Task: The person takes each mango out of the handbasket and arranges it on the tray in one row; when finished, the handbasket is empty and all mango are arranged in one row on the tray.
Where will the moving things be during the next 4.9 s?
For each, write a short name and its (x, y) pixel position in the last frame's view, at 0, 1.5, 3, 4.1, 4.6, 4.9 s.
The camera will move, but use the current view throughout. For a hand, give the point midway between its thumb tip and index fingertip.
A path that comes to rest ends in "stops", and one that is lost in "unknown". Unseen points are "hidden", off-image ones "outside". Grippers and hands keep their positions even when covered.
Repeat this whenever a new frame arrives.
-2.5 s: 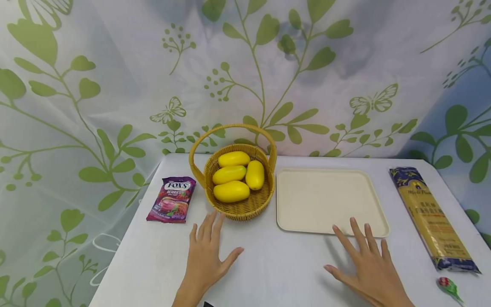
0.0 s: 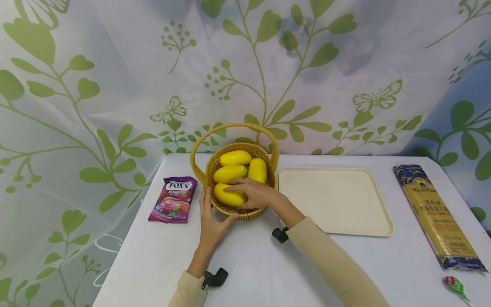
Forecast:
yellow mango: (229, 195) (243, 183) (299, 185) (298, 190) (293, 191) (294, 192)
right hand: (234, 200) (247, 189) (301, 189) (301, 188) (300, 187) (290, 179)

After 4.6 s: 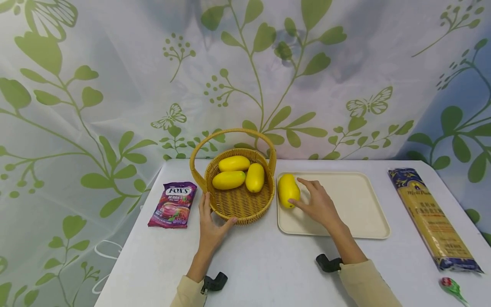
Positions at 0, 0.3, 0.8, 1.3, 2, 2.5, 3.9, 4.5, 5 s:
yellow mango: (255, 177) (255, 177) (255, 177) (250, 179) (245, 187) (243, 188) (249, 174) (276, 167) (311, 178)
right hand: (297, 190) (287, 182) (249, 180) (243, 180) (247, 192) (245, 193) (251, 183) (283, 176) (316, 183)

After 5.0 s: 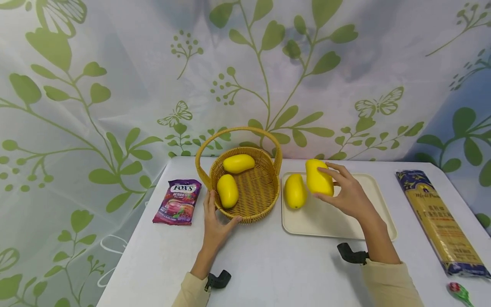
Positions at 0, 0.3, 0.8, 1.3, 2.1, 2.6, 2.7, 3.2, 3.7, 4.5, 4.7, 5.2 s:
yellow mango: (319, 179) (322, 188) (319, 191) (319, 191) stops
right hand: (322, 183) (323, 190) (320, 195) (320, 194) (317, 189) (293, 184) (285, 185) (245, 192) (229, 192) (227, 195) (228, 195) (233, 192)

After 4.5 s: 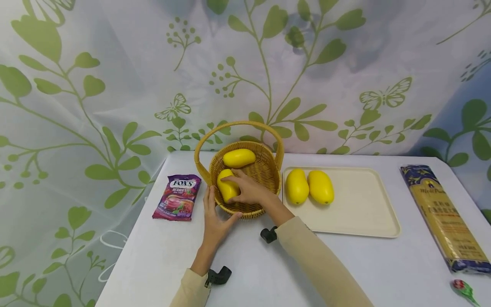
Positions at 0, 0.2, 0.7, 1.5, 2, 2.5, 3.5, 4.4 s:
yellow mango: (228, 185) (229, 185) (233, 182) (259, 177) (287, 178) (327, 170) (346, 188) (345, 188)
right hand: (228, 191) (228, 191) (234, 188) (261, 187) (290, 190) (331, 182) (347, 194) (346, 189)

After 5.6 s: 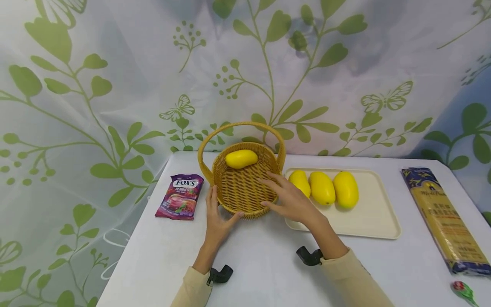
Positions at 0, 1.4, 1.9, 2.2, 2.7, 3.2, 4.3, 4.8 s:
yellow mango: (241, 159) (239, 165) (241, 174) (242, 173) (245, 172) (250, 174) (268, 175) (297, 174)
right hand: (264, 192) (236, 170) (240, 183) (241, 183) (245, 181) (250, 184) (269, 190) (300, 187)

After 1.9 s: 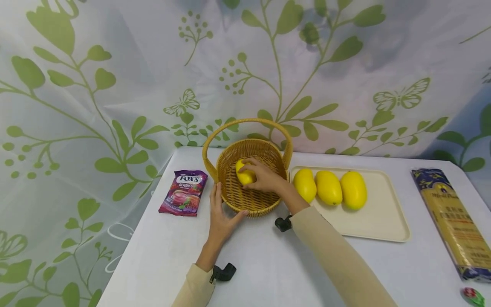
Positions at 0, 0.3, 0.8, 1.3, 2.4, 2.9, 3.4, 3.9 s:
yellow mango: (245, 171) (247, 171) (250, 170) (256, 172) (275, 174) (305, 174) (356, 173) (383, 182)
right hand: (244, 181) (246, 181) (250, 179) (255, 182) (275, 189) (307, 187) (357, 186) (382, 192)

